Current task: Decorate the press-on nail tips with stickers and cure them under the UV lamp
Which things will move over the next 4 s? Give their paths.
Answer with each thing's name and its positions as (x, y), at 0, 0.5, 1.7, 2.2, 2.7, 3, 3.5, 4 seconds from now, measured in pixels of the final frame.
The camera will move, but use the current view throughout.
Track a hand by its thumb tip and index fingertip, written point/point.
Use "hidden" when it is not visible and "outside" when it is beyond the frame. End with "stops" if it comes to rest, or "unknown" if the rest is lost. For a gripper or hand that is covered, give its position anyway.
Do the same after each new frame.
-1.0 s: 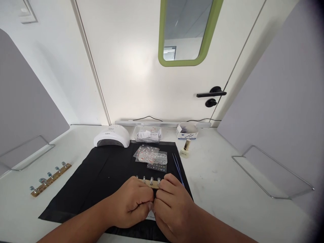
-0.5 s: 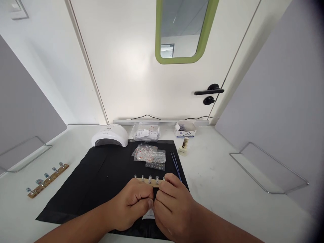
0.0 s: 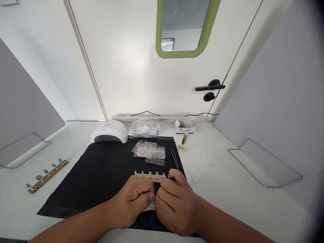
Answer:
white wipe sachet: (151, 206) (152, 210) (164, 155) (165, 150) (160, 165) (161, 166) (161, 168) (162, 172)
small white sachet strip: hidden (131, 175) (140, 121) hidden hidden hidden hidden hidden
left hand: (152, 192)/(143, 202) (135, 164)/(129, 178) (142, 121)/(140, 125) (139, 120)/(139, 118) (154, 166)/(156, 168) (155, 166)/(158, 167) (156, 169)/(159, 167) (154, 173)/(161, 171)
right hand: (159, 198)/(167, 211) (159, 204)/(167, 215) (168, 152)/(168, 163) (170, 150)/(176, 163) (169, 160)/(173, 175) (169, 163)/(171, 176) (168, 166)/(167, 176) (166, 171)/(160, 171)

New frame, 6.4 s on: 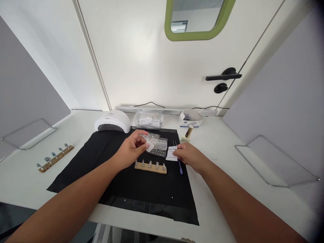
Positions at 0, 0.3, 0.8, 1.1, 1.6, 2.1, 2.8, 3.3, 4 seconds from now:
white wipe sachet: (172, 153) (176, 155) (164, 111) (155, 121) stops
small white alcohol wipe: (150, 146) (149, 146) (142, 138) (140, 138) (145, 142) (146, 146) (142, 154) stops
wooden nail tip stand: (151, 167) (151, 167) (151, 167) (151, 167) (151, 167) (147, 164) (131, 161) stops
left hand: (149, 144)/(148, 135) (149, 144)/(147, 135) (140, 136)/(139, 128) (138, 137)/(139, 128) (142, 141)/(142, 140) (144, 143)/(145, 144) (145, 151)/(144, 153) (145, 153)/(146, 156) (145, 153)/(144, 156)
right hand: (173, 154)/(179, 155) (177, 153)/(180, 153) (163, 112)/(166, 119) (151, 109)/(153, 112) (179, 182)/(172, 174) (164, 195)/(157, 168) (148, 179)/(142, 159) stops

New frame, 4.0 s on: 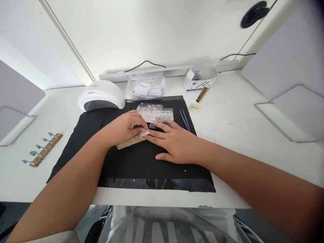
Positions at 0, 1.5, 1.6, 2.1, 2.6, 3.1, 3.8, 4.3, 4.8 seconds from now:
small white alcohol wipe: (145, 133) (138, 135) (138, 136) (139, 136) (140, 137) (135, 126) (130, 138) (131, 138) (131, 141)
left hand: (147, 129)/(147, 133) (139, 130)/(141, 133) (139, 131)/(142, 134) (139, 133)/(142, 135) (141, 132)/(143, 136) (135, 122)/(136, 126) (131, 134)/(134, 137) (131, 134)/(134, 137) (131, 136)/(134, 140)

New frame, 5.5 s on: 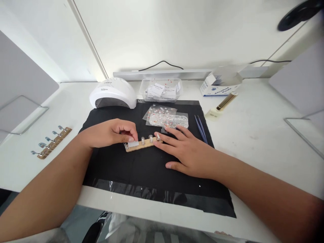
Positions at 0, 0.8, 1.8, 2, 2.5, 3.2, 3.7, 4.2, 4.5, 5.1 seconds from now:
small white alcohol wipe: (133, 143) (131, 141) (124, 147) (122, 144) (122, 143) (123, 133) (127, 118) (133, 111) (172, 100) (191, 60)
left hand: (135, 139)/(134, 143) (134, 140)/(133, 142) (126, 145)/(127, 149) (125, 143)/(126, 146) (123, 142)/(125, 144) (124, 130)/(124, 134) (127, 118)/(129, 120) (133, 109)/(132, 106) (173, 98)/(173, 91) (196, 64)/(194, 60)

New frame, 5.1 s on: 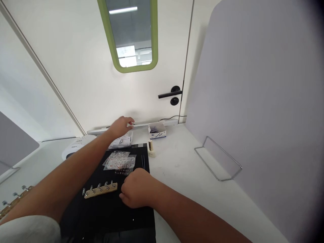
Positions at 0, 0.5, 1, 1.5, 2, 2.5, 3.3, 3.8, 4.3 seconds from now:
blue tweezers: (143, 162) (143, 162) (143, 162) (144, 174) (143, 173) (143, 174) (139, 170) (143, 161) (136, 169)
left hand: (133, 128)/(134, 125) (78, 169)/(59, 179) (83, 175)/(65, 184) (81, 172)/(70, 177) (81, 179)/(78, 184) (87, 199)/(93, 191) (82, 181)/(88, 173) (93, 163)/(97, 160) (96, 168)/(100, 165)
right hand: (121, 195)/(129, 194) (127, 184)/(137, 188) (145, 177)/(144, 179) (149, 174)/(145, 175) (148, 171)/(144, 175) (147, 172)/(143, 174) (144, 165)/(141, 170) (133, 164)/(136, 166) (132, 169)/(129, 171)

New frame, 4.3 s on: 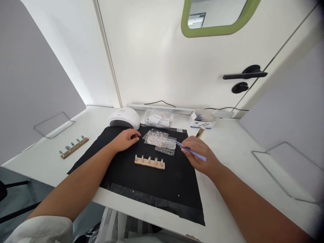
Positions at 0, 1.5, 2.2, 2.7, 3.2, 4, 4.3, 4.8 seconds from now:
blue tweezers: (190, 151) (180, 149) (178, 131) (171, 130) (170, 130) (174, 133) (177, 136) (177, 136)
clear cartoon sticker sheet: (154, 136) (151, 136) (155, 132) (165, 151) (165, 149) (167, 151) (166, 154) (165, 159)
left hand: (138, 138)/(140, 137) (142, 136)/(141, 137) (147, 137)/(141, 136) (156, 157)/(157, 139) (155, 155)/(157, 145) (155, 158)/(159, 144) (155, 157)/(158, 146) (157, 159)/(159, 149)
right hand: (183, 149)/(181, 150) (180, 150)/(177, 151) (188, 155)/(185, 153) (188, 157)/(186, 154) (187, 160)/(186, 155) (186, 163)/(184, 157) (187, 165)/(186, 158) (188, 165)/(186, 158)

